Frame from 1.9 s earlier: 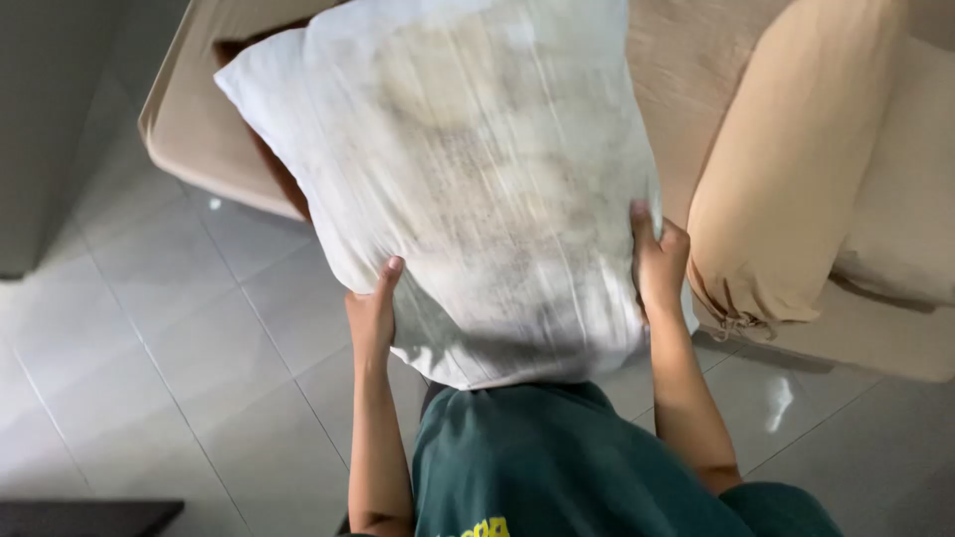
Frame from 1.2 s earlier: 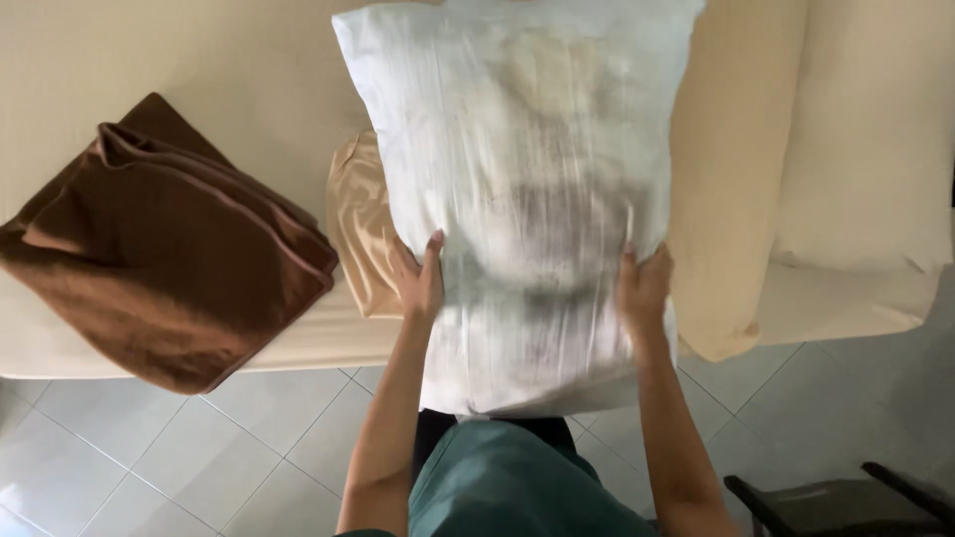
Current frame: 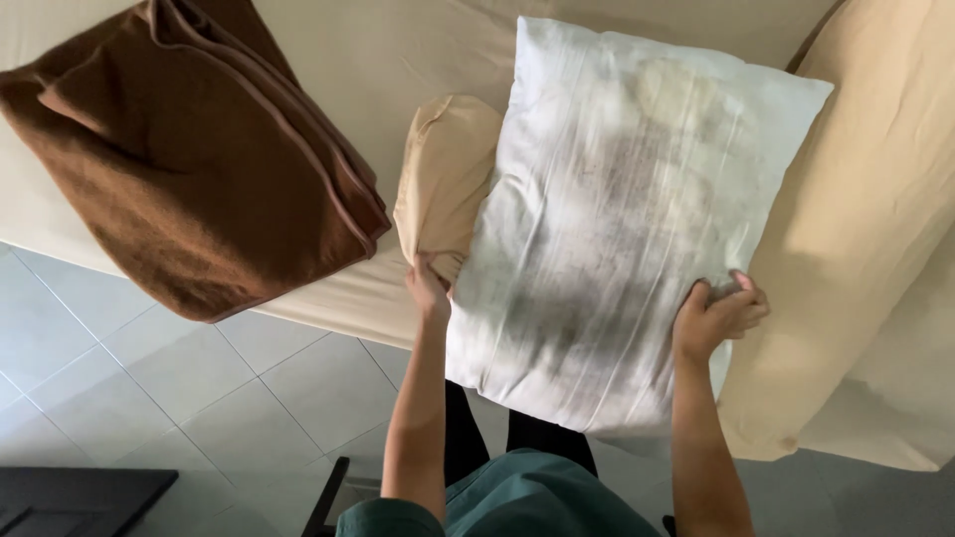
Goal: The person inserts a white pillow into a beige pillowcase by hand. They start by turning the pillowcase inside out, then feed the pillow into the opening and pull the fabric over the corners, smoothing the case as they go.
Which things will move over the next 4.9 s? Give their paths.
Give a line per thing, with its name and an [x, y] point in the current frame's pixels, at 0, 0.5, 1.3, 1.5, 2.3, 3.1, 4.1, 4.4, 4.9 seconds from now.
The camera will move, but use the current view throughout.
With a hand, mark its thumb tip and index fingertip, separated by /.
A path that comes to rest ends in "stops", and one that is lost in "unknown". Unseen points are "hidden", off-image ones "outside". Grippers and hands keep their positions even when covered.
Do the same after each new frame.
white stained pillow: [624, 231] [642, 310] stops
beige pillowcase: [445, 182] [405, 354] [383, 429] outside [531, 399] [554, 364] outside outside [515, 500]
left hand: [428, 255]/[432, 260] [496, 497]/[457, 508] [298, 506]/[325, 451] outside/[458, 524] [266, 388]/[316, 354] [461, 385]/[430, 361] [299, 504]/[199, 465] [406, 507]/[437, 512] [275, 397]/[207, 426]
right hand: [701, 283]/[730, 277] [495, 331]/[446, 339] [698, 513]/[633, 370] outside/[494, 445] [805, 383]/[770, 361] [662, 367]/[659, 351] [773, 466]/[745, 456] outside/[516, 486] [747, 473]/[693, 430]

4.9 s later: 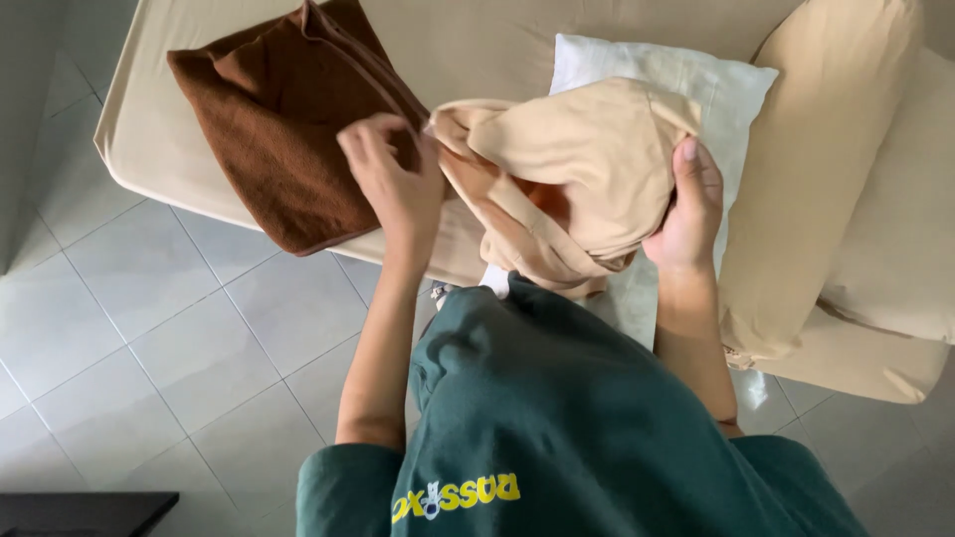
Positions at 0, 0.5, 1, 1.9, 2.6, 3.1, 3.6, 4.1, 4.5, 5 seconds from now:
beige pillowcase: [567, 182] [514, 187] [535, 212] [574, 196] [551, 207] [567, 211] [534, 225] [589, 200] [535, 187] [557, 194]
left hand: [426, 136]/[404, 123] [529, 187]/[544, 228] [455, 160]/[513, 168] [468, 182]/[468, 175] [435, 167]/[414, 145] [449, 192]/[465, 187] [506, 206]/[511, 183] [463, 210]/[428, 167] [549, 200]/[561, 237] [525, 172]/[530, 194]
right hand: [691, 149]/[662, 148] [538, 220]/[567, 207] [605, 181]/[644, 146] [699, 158]/[673, 161] [637, 158]/[622, 197] [709, 154]/[689, 179] [561, 222]/[570, 253] [775, 153]/[744, 159] [567, 242]/[580, 189] [588, 228]/[626, 163]

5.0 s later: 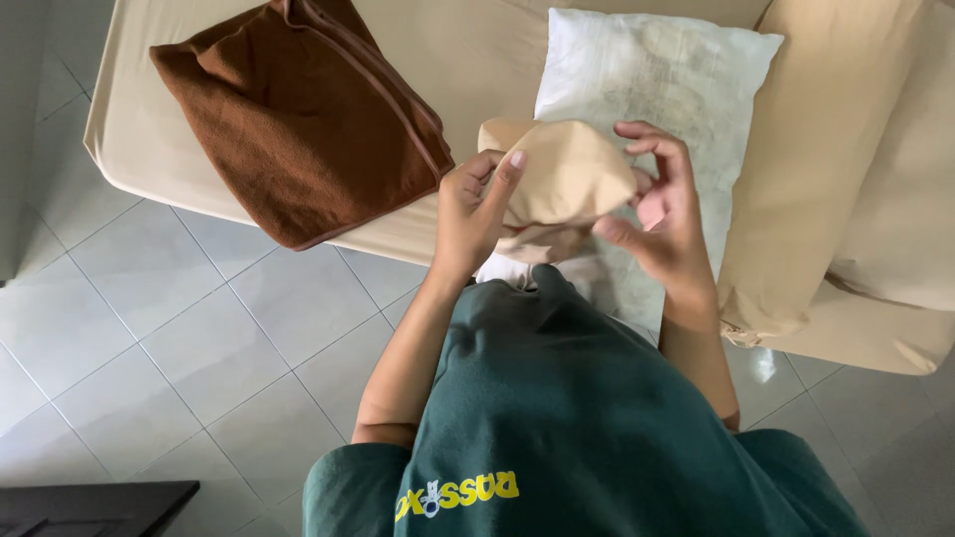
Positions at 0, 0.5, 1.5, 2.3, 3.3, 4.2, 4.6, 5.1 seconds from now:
beige pillowcase: [555, 182] [621, 202] [630, 187] [544, 205] [517, 200] [486, 205] [521, 202] [558, 146]
left hand: [520, 158]/[526, 182] [513, 194]/[498, 181] [417, 154]/[437, 148] [502, 163]/[525, 176] [448, 157]/[480, 149] [540, 214]/[547, 226] [526, 183]/[522, 169] [499, 141]/[482, 90]
right hand: [589, 220]/[631, 147] [803, 192]/[775, 212] outside/[930, 139] [596, 149]/[579, 162] [719, 172]/[766, 111] [556, 208]/[561, 142] [590, 138]/[586, 143] [758, 66]/[745, 61]

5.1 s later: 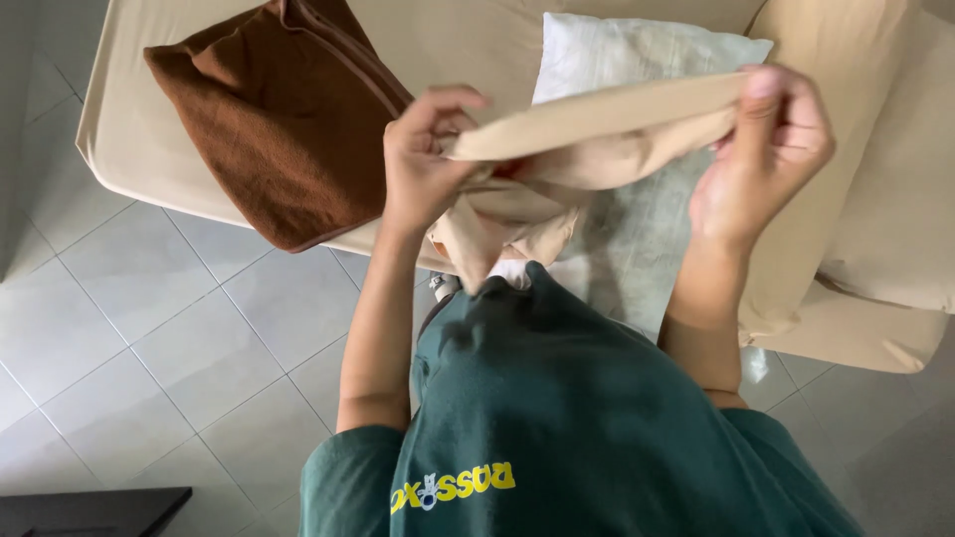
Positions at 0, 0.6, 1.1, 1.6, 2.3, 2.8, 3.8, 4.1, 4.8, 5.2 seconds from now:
beige pillowcase: [560, 157] [551, 155] [625, 146] [505, 200] [535, 174] [505, 186] [541, 185] [546, 127] [530, 208] outside
left hand: [501, 150]/[485, 100] [478, 139]/[483, 137] [484, 210]/[474, 216] [527, 182]/[479, 122] [366, 143]/[369, 121] [426, 123]/[429, 104] [425, 149]/[417, 123] [339, 78]/[320, 43] [446, 242]/[451, 230] outside
right hand: [758, 82]/[744, 76] [606, 160]/[736, 70] [771, 81]/[780, 65] [582, 154]/[566, 177] [708, 145]/[713, 115] [544, 236]/[586, 126] [640, 181]/[629, 154] [770, 118]/[781, 90] [604, 201]/[592, 204] outside

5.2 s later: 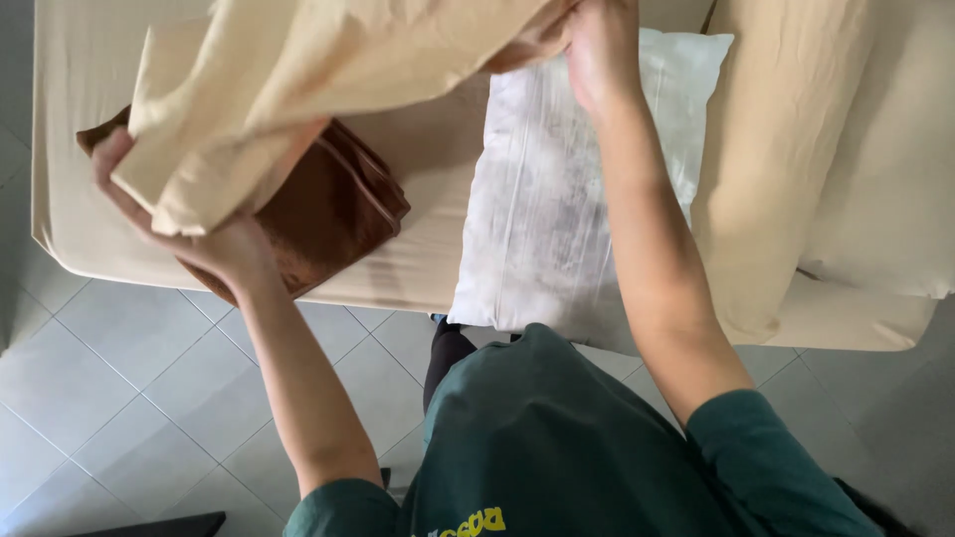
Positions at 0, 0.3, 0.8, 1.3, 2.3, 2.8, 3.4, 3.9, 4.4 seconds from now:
white stained pillow: [575, 186] [575, 186] [589, 216] [693, 254] [657, 382] [640, 345] [667, 322] [645, 298] [622, 264]
beige pillowcase: [321, 75] [384, 144] [396, 160] [396, 160] [416, 177] [439, 151] [448, 164] [417, 200] [371, 167]
left hand: [188, 147]/[140, 143] [294, 306]/[308, 290] [511, 290]/[492, 305] [620, 378]/[608, 395] [485, 227]/[488, 229] [523, 182]/[510, 188] [498, 256]/[487, 226] [397, 309]/[381, 304] [432, 265]/[426, 275]
right hand: [541, 34]/outside [522, 129]/[526, 99] [631, 253]/[656, 253] [844, 260]/[833, 264] [715, 365]/[741, 351] [544, 288]/[539, 266] [580, 192]/[598, 164] [482, 331]/[480, 300] [497, 234]/[534, 244]

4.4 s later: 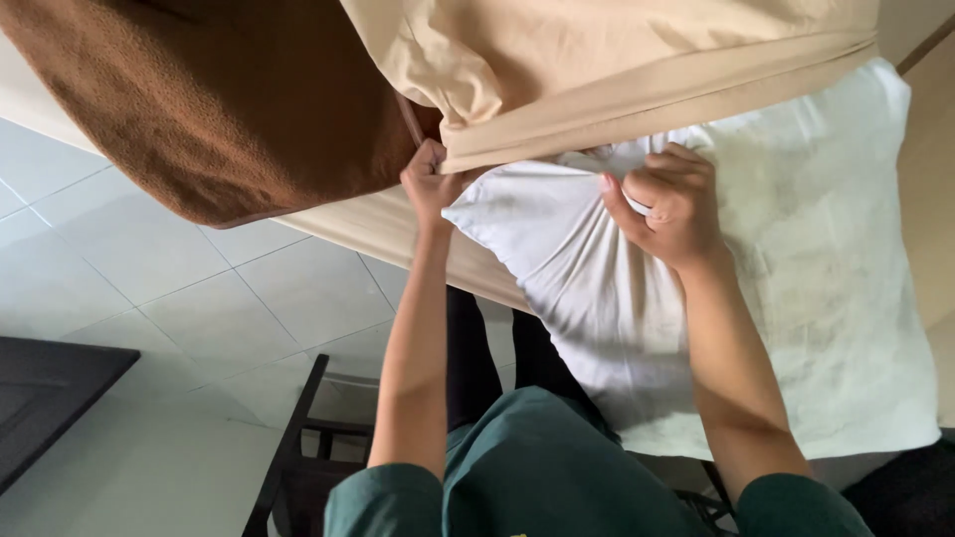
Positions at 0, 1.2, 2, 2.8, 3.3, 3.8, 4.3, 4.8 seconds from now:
white stained pillow: [731, 276] [713, 237] [607, 167] [600, 172] [577, 186] [552, 183] [593, 178] [546, 177]
beige pillowcase: [597, 60] [512, 62] [640, 31] hidden outside outside outside hidden
left hand: [466, 156]/[454, 167] [548, 217]/[547, 221] [517, 155]/[448, 138] [601, 105]/[562, 52] [606, 50]/[616, 34] [696, 109]/[696, 124] outside [655, 123]/[676, 120]
right hand: [601, 174]/[646, 213] [603, 138]/[600, 178] [724, 163]/[731, 185] [688, 16]/outside [651, 111]/[687, 73] [622, 165]/[615, 136] [635, 144]/[668, 48] [653, 129]/[672, 113]

